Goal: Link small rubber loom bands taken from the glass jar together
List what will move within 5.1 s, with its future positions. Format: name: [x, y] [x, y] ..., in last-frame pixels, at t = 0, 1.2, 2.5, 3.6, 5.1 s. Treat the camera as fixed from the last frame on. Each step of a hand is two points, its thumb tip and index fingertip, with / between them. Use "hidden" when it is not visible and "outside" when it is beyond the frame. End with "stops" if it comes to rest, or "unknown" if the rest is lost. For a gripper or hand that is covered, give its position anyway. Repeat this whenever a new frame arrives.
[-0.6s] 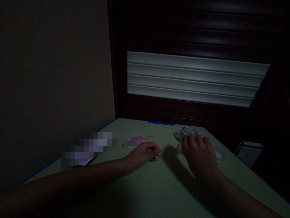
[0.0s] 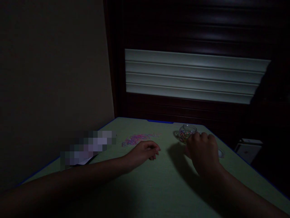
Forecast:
left hand: [161, 149]/[160, 152] [155, 146]/[156, 149] [155, 150]/[155, 153] [156, 151]/[157, 152] [156, 152]/[157, 153]
right hand: [192, 142]/[194, 142] [172, 154]/[172, 157] [171, 154]/[172, 157] [169, 152]/[166, 150] [190, 142]/[187, 141]

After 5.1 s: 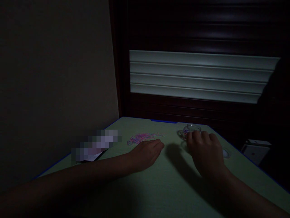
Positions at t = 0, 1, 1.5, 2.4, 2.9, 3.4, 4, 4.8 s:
left hand: [160, 150]/[161, 151] [160, 151]/[162, 151] [160, 151]/[162, 152] [155, 150]/[156, 150] [146, 138]/[145, 141] [146, 142]/[147, 145] [146, 143]/[149, 143] [161, 152]/[162, 155]
right hand: [195, 141]/[192, 140] [194, 142]/[196, 143] [194, 142]/[196, 142] [174, 158]/[173, 159] [174, 157]/[175, 159] [173, 157]/[175, 159] [172, 156]/[175, 159] [174, 150]/[175, 153]

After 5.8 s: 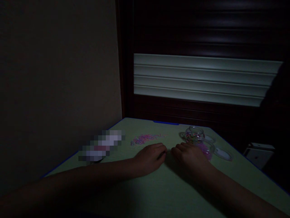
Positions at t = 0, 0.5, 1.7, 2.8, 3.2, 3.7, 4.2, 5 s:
left hand: [165, 155]/[166, 157] [165, 155]/[166, 157] [164, 155]/[167, 158] [164, 156]/[166, 157] [165, 156]/[166, 158] [161, 154]/[162, 156] [145, 138]/[145, 140] [139, 138]/[139, 140]
right hand: [177, 155]/[176, 158] [180, 153]/[178, 155] [198, 144]/[196, 142] [198, 144]/[195, 142] [181, 155]/[178, 157] [178, 159]/[176, 161] stops

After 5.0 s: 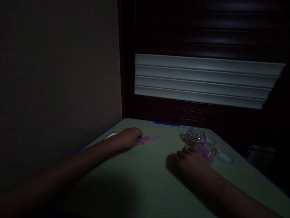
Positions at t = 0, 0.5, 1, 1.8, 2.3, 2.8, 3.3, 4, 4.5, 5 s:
small pink rubber loom band: hidden hidden hidden hidden hidden hidden hidden hidden [160, 153] [165, 150]
left hand: [140, 139]/[140, 141] [139, 138]/[140, 140] [139, 144]/[141, 145] [142, 143]/[141, 146] [143, 143]/[141, 145] [141, 142]/[140, 145] [143, 141]/[141, 144] [149, 139]/[150, 142] [163, 148]/[162, 150] [167, 150]/[165, 150]

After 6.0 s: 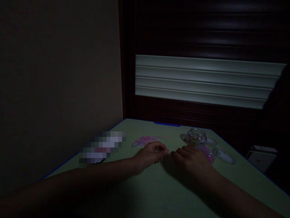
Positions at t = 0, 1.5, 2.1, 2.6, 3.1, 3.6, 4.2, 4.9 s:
left hand: [169, 151]/[167, 153] [168, 152]/[166, 153] [168, 154]/[167, 154] [168, 154]/[167, 154] [168, 154]/[167, 154] [168, 155]/[167, 155] [161, 148]/[161, 149] [140, 136]/[140, 139]
right hand: [178, 160]/[175, 160] [180, 158]/[178, 158] [200, 146]/[196, 145] [200, 148]/[200, 147] [201, 148]/[198, 146] [187, 156]/[184, 158] [183, 159]/[181, 162] [181, 159]/[181, 162]

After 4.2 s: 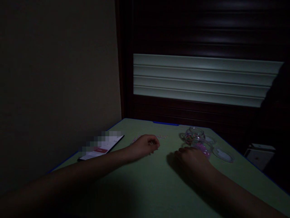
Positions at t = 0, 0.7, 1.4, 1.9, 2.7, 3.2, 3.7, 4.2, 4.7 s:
left hand: [159, 147]/[159, 148] [138, 136]/[138, 138] [139, 139]/[139, 141] [138, 139]/[137, 141] [142, 139]/[141, 142] [144, 138]/[142, 142] [150, 139]/[149, 143] [162, 148]/[163, 152] [166, 148]/[164, 150]

